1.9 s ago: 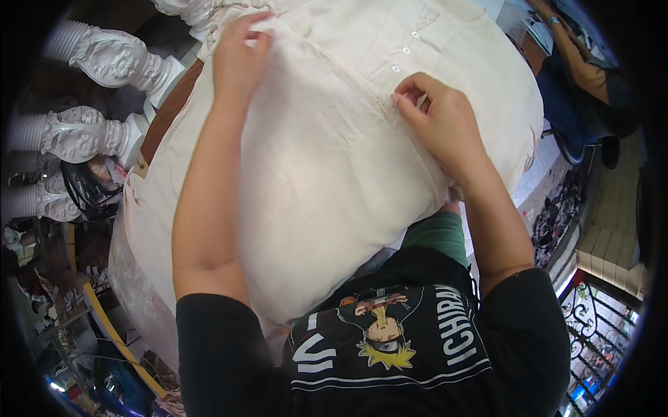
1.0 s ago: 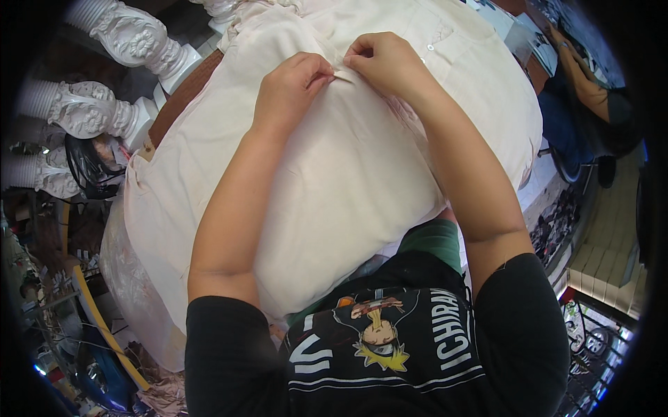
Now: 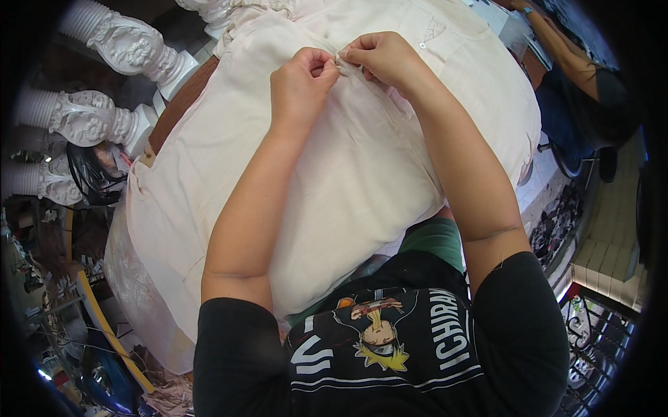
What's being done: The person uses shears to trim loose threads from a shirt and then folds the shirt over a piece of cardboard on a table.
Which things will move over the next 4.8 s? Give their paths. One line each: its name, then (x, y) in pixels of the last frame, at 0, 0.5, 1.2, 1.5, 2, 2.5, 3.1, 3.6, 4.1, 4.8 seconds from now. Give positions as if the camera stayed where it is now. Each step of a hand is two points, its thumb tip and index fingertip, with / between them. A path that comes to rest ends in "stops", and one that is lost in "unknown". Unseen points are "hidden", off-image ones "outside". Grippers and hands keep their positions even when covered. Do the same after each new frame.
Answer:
cream shirt: (303, 182) (301, 184) (305, 184) (310, 181) (314, 183) (311, 181) (311, 176) (352, 246) (272, 196) (274, 188)
yellow-green thread shears: hidden hidden hidden hidden (530, 73) (399, 41) (369, 60) (380, 76) (390, 91) (396, 84)
left hand: (332, 62)/(328, 62) (325, 54)/(327, 55) (318, 62)/(318, 50) (317, 64)/(317, 52) (332, 63)/(329, 56) (335, 53)/(337, 54) (339, 51)/(340, 54) (582, 93)/(563, 89) (372, 102)/(367, 94) (368, 93)/(362, 88)
right hand: (342, 56)/(348, 60) (342, 56)/(344, 52) (518, 63)/(516, 57) (497, 58)/(499, 53) (531, 70)/(533, 70) (389, 49)/(392, 42) (369, 67)/(377, 64) (461, 37)/(459, 43) (389, 106)/(392, 99) (389, 96)/(388, 94)

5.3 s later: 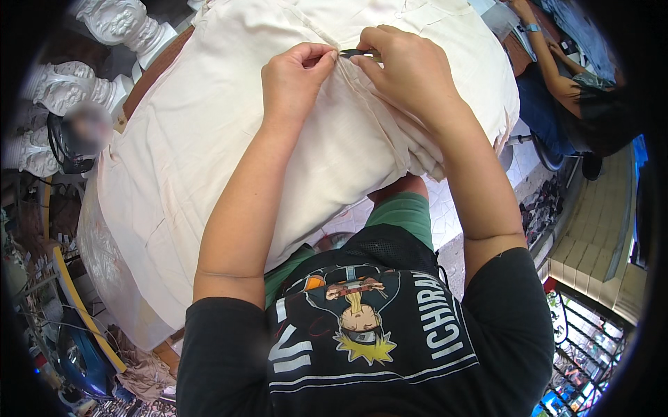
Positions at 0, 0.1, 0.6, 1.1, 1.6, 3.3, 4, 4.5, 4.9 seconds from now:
cream shirt: (230, 141) (229, 141) (215, 141) (232, 134) (233, 133) (242, 155) (242, 152) stops
yellow-green thread shears: (358, 53) (357, 54) (367, 65) (365, 59) (379, 68) (393, 88) (397, 81) (390, 81) (389, 83)
left hand: (336, 54)/(331, 53) (337, 55)/(331, 53) (336, 74)/(337, 76) (345, 69)/(341, 64) (346, 67)/(341, 67) (363, 107)/(363, 98) (368, 110)/(365, 105) stops
right hand: (361, 57)/(370, 50) (359, 58)/(369, 53) (361, 73)/(367, 69) (357, 68)/(358, 68) (372, 72)/(383, 64) (384, 99)/(387, 109) (384, 95)/(390, 107) (381, 98)/(382, 99) (379, 100)/(381, 101)

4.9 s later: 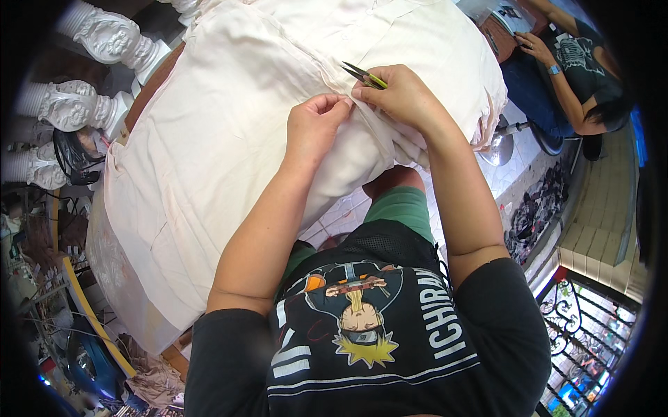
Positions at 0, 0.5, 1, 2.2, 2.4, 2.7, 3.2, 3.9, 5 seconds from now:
cream shirt: (235, 151) (235, 151) (235, 149) (233, 152) (245, 159) (245, 159) (232, 172) (244, 160) (242, 169)
yellow-green thread shears: (366, 77) (376, 84) (375, 115) (363, 105) (425, 87) (489, 139) (391, 122) (391, 126) (422, 142)
left hand: (348, 102)/(349, 104) (350, 104)/(348, 104) (348, 105)/(347, 104) (350, 108)/(351, 108) (373, 233)/(390, 226) (389, 210)/(397, 175) (365, 151)/(368, 138) (376, 136)/(371, 130) (368, 192)/(372, 186)
right hand: (358, 94)/(362, 95) (373, 93)/(379, 76) (376, 121)/(380, 113) (369, 112)/(375, 105) (415, 92)/(422, 81) (475, 138)/(485, 126) (386, 135)/(392, 128) (384, 133)/(381, 133) (415, 145)/(415, 139)

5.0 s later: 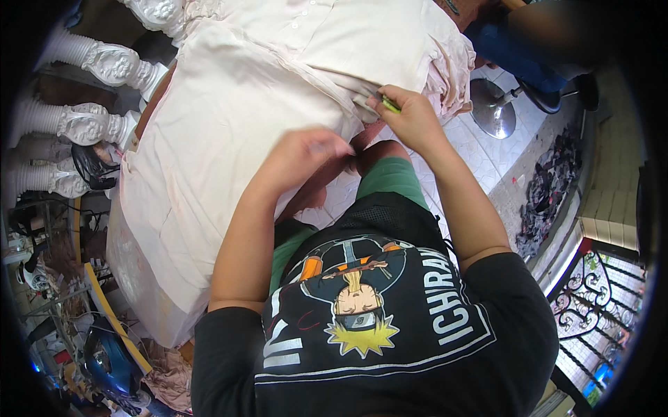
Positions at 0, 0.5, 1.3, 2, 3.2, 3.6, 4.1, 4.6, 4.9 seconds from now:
cream shirt: (230, 151) (220, 149) (220, 149) (220, 149) (216, 173) (197, 177) (194, 169) (185, 214) (181, 218)
yellow-green thread shears: (385, 101) (366, 118) outside (434, 0) hidden hidden hidden hidden hidden
left hand: (333, 149)/(338, 145) (316, 135)/(320, 127) (299, 140)/(303, 125) (435, 266)/(465, 228) (158, 239)/(152, 243) (156, 231)/(158, 229) (147, 211)/(139, 203) (147, 219)/(153, 214) (147, 239)/(155, 234)
right hand: (372, 101)/(375, 98) (349, 118)/(339, 113) outside outside (190, 196)/(188, 188) (140, 237)/(155, 229) (141, 221)/(150, 220) (131, 221)/(139, 220) (131, 223)/(140, 221)

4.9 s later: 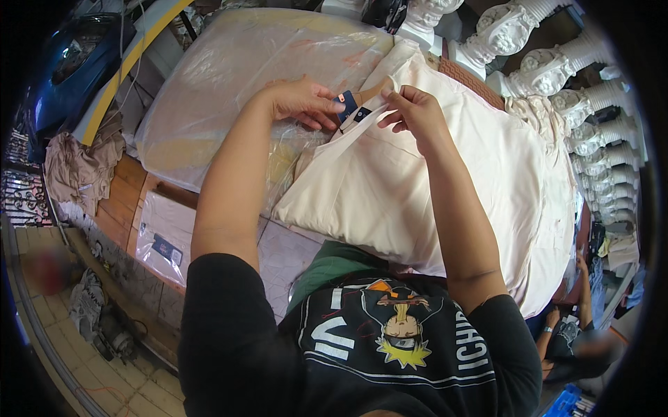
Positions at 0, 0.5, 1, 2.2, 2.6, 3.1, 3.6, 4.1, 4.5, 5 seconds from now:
cream shirt: (412, 177) (405, 175) (404, 167) (409, 167) (396, 169) (408, 166) (429, 165) stops
navy and white hang tag: (343, 105) (320, 66) (257, 96) stops
left hand: (344, 106)/(341, 111) (304, 79)/(298, 66) (342, 92)/(332, 70) (392, 75)/(390, 54) (353, 48)/(343, 31) (328, 189)/(314, 154) (416, 150)/(415, 122) (455, 130)/(450, 122) (503, 283)/(509, 254) (512, 280)/(523, 257)
right hand: (383, 89)/(383, 102) (372, 91)/(368, 100) (410, 135)/(409, 132) (436, 179)/(451, 157) (436, 178)/(450, 157) (446, 229)/(464, 204) (490, 243)/(507, 227) (537, 281)/(545, 275) (565, 266)/(556, 273) (564, 271)/(562, 272)

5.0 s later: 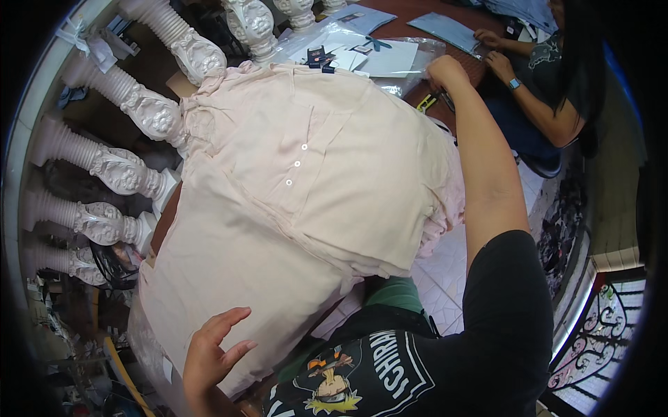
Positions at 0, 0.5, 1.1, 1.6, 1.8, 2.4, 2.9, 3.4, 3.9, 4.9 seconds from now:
white cardboard in clear plastic: (391, 58) (373, 68) (389, 61) (363, 16) (168, 265) (234, 338) (164, 331) (206, 346) (233, 327) (226, 331)
left hand: (257, 347)/(246, 313) (261, 352)/(249, 320) (264, 355)/(253, 324) (249, 348)/(249, 305) (155, 318)/(178, 276) (193, 354)/(199, 338) (144, 374)/(144, 369) (156, 377)/(154, 370) (214, 323)/(194, 311) (272, 322)/(245, 303)
right hand: (427, 71)/(430, 72) (388, 76)/(379, 58) (416, 65)/(412, 63) (403, 5)/outside (292, 282)/(255, 289) (280, 322)/(262, 303) (214, 273)/(206, 265) (247, 286)/(242, 282) (272, 308)/(257, 292) (293, 333)/(289, 334)

